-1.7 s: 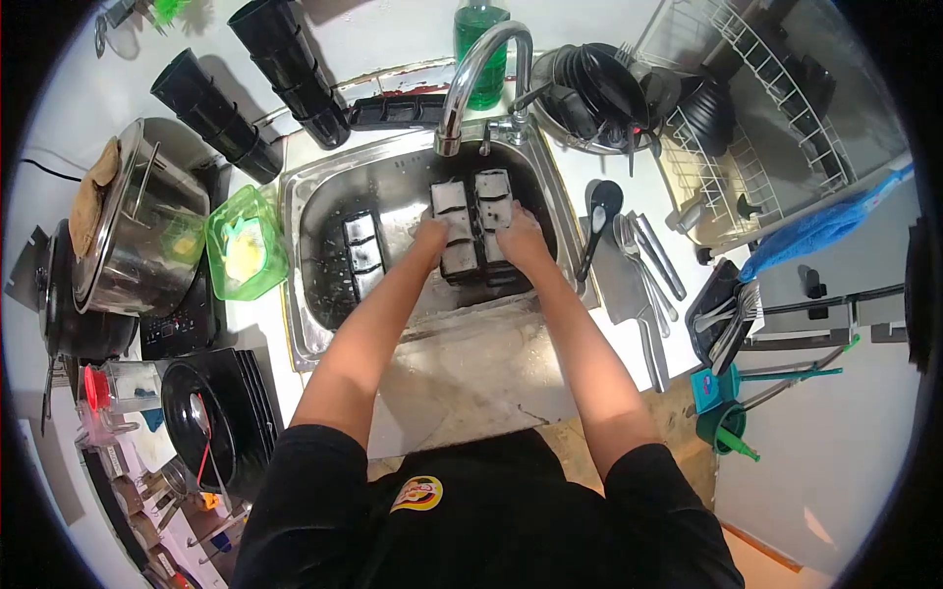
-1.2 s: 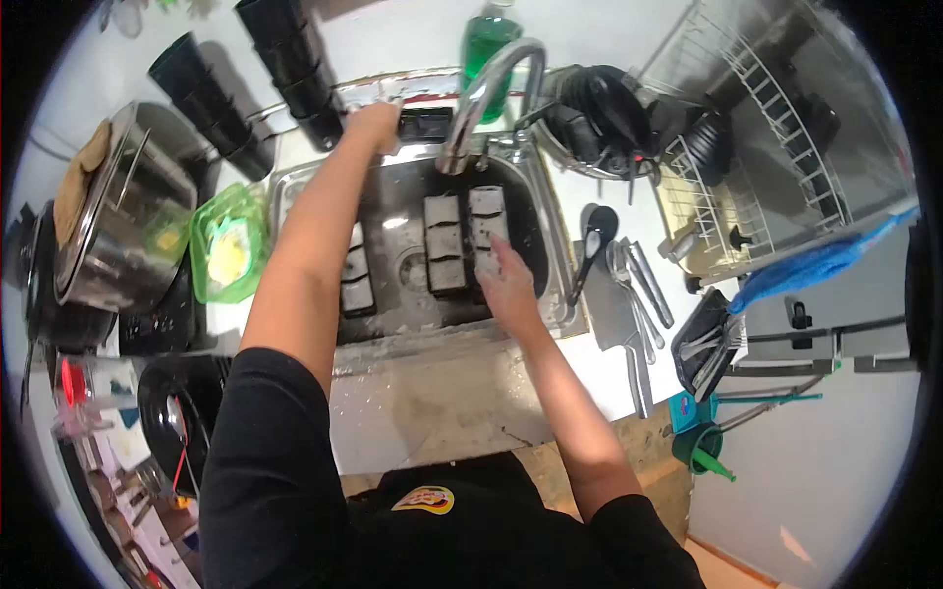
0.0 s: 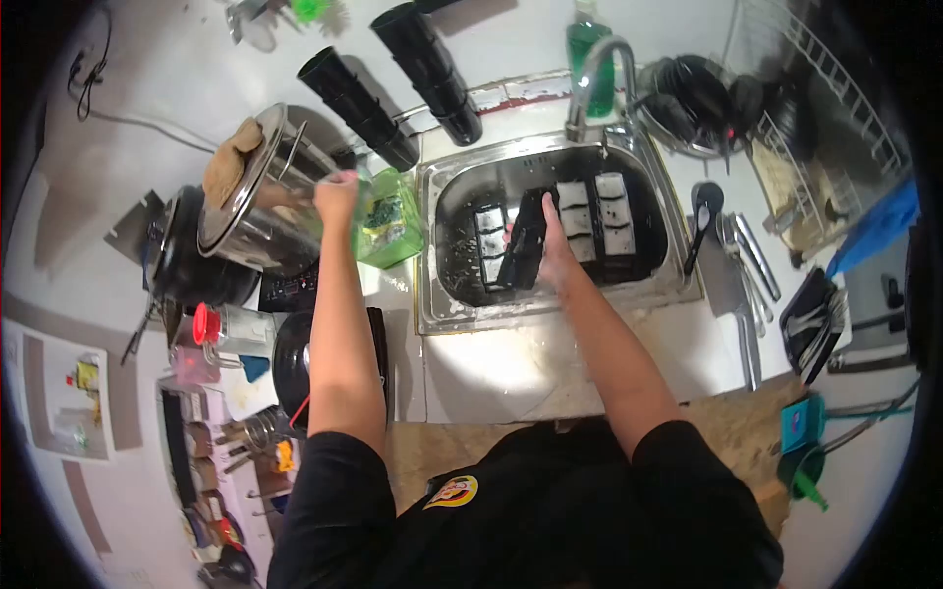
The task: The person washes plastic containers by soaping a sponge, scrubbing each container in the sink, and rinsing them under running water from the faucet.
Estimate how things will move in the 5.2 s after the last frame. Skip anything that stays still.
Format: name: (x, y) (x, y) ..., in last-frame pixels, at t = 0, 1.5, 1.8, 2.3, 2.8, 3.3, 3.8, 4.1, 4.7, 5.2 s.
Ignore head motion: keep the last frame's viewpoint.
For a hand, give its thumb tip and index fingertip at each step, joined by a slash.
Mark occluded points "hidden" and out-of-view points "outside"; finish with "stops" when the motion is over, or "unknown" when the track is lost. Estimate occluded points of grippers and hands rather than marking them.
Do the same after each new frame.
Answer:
black divided tray: (525, 240) (529, 237) (545, 229) (530, 193) (580, 220) (594, 229) (507, 246) (485, 244) stops
light green scrub pad: (354, 199) (517, 229) (522, 251) (456, 199) (538, 196) (529, 206) (452, 194) (361, 184) (373, 191) (356, 179)
left hand: (353, 174)/(354, 177) (521, 236)/(521, 227) (542, 266)/(531, 249) (473, 173)/(485, 178) (561, 191)/(553, 196) (562, 214)/(552, 214) (467, 178)/(455, 184) (383, 172)/(358, 176) (379, 188)/(370, 187) (369, 181)/(359, 177)
right hand: (548, 195)/(521, 216) (553, 192)/(538, 202) (574, 190)/(539, 201) (575, 194)/(560, 182) (559, 243)/(563, 218) (602, 215)/(587, 213) (493, 241)/(504, 221) (489, 278)/(482, 242) (699, 119)/(699, 115) (658, 95)/(669, 83)

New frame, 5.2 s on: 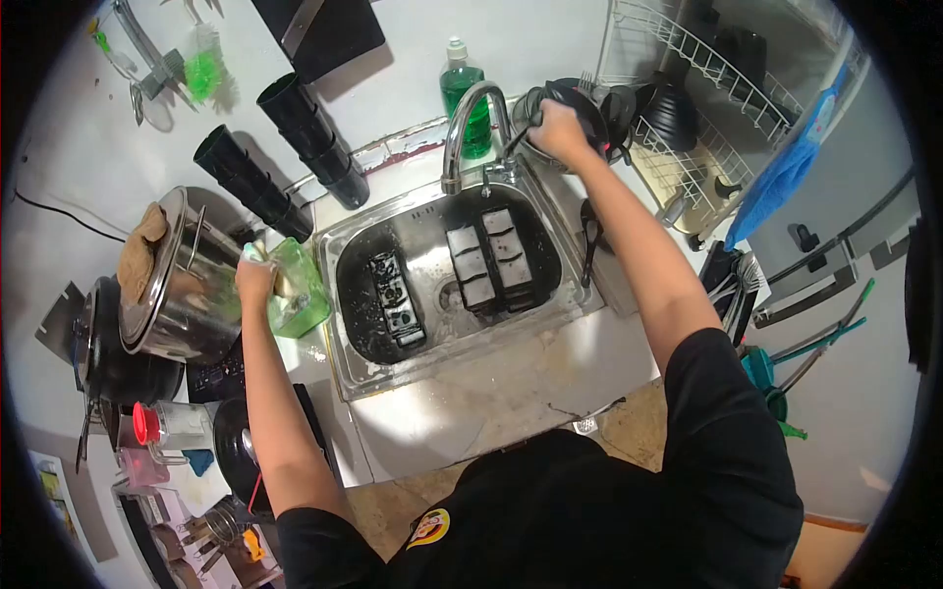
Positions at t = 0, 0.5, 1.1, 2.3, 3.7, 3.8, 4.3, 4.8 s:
black divided tray: (567, 118) (540, 157) (458, 270) (440, 261) (458, 274) (472, 287) (453, 271) (485, 243)
light green scrub pad: (258, 258) (354, 263) (426, 261) (430, 264) (401, 245) (425, 257) (360, 240) (250, 283)
yellow and green sponge: (283, 283) (376, 239) (439, 259) (443, 264) (408, 248) (454, 260) (364, 244) hidden
left hand: (271, 259)/(260, 256) (359, 242)/(362, 234) (460, 268)/(426, 254) (441, 268)/(438, 258) (416, 238)/(412, 240) (473, 257)/(455, 251) (379, 231)/(366, 237) (273, 270)/(256, 259)
right hand: (531, 127)/(541, 113) (587, 107)/(597, 97) (457, 227)/(449, 227) (450, 240)/(444, 249) (466, 287)/(469, 276) (492, 254)/(485, 257) (476, 275)/(474, 264) (475, 280)/(476, 244)

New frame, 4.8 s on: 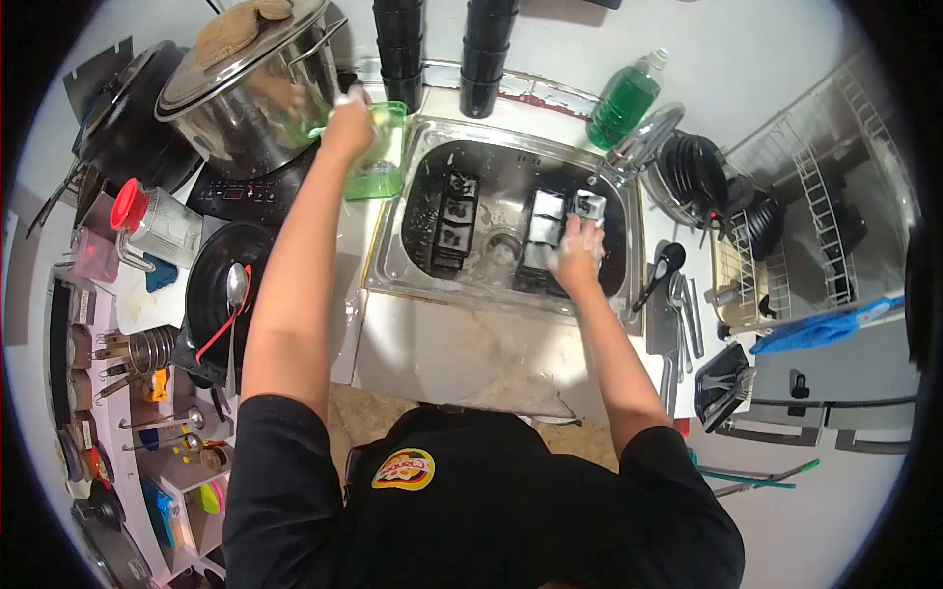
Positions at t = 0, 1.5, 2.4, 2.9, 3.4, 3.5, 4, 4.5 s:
black divided tray: (455, 218) (543, 231) (581, 201) (567, 224) (545, 225) (557, 218) (564, 217) (578, 205)
black divided tray: hidden (464, 241) (464, 241) (464, 241) (464, 241) (464, 241) (498, 211) (609, 226)
light green scrub pad: (339, 118) (538, 192) (545, 203) (505, 169) (484, 182) (470, 184) (444, 198) (578, 208)
yellow and green sponge: hidden (548, 203) (557, 196) (519, 179) (492, 186) (480, 190) (533, 202) (586, 217)
left hand: (372, 121)/(362, 99) (554, 203)/(546, 198) (556, 235)/(568, 206) (549, 181)/(527, 180) (501, 188)/(484, 185) (487, 195)/(467, 187) (475, 220)/(457, 188) (596, 234)/(577, 204)
right hand: (552, 248)/(573, 219) (567, 180)/(534, 177) (624, 175)/(599, 171) (561, 250)/(575, 219) (551, 252)/(551, 223) (552, 252)/(547, 220) (543, 267)/(549, 230) (613, 216)/(602, 210)

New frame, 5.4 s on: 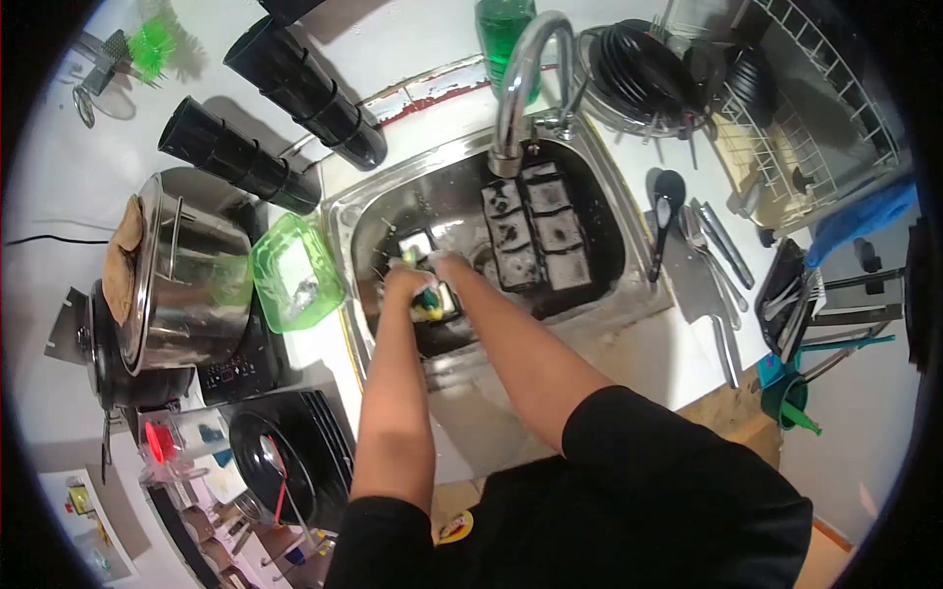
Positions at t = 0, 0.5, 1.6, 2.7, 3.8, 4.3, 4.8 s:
black divided tray: (427, 272) (442, 252) (554, 222) (550, 214) (550, 204) (543, 210) (542, 213)
light green scrub pad: (413, 262) (409, 242) (482, 212) (466, 220) (470, 228) (459, 215) (298, 204)
yellow and green sponge: (429, 302) (432, 290) (502, 265) (479, 269) (474, 277) (476, 262) (344, 248)
left hand: (428, 286)/(395, 267) (433, 261)/(434, 259) (505, 223)/(478, 220) (485, 235)/(482, 229) (498, 240)/(486, 247) (492, 222)/(465, 240) (328, 193)/(295, 212)
right hand: (425, 265)/(430, 263) (432, 225)/(438, 215) (562, 230)/(578, 198) (560, 205)/(570, 178) (600, 236)/(578, 239) (591, 232)/(559, 235) (593, 200)/(581, 193)

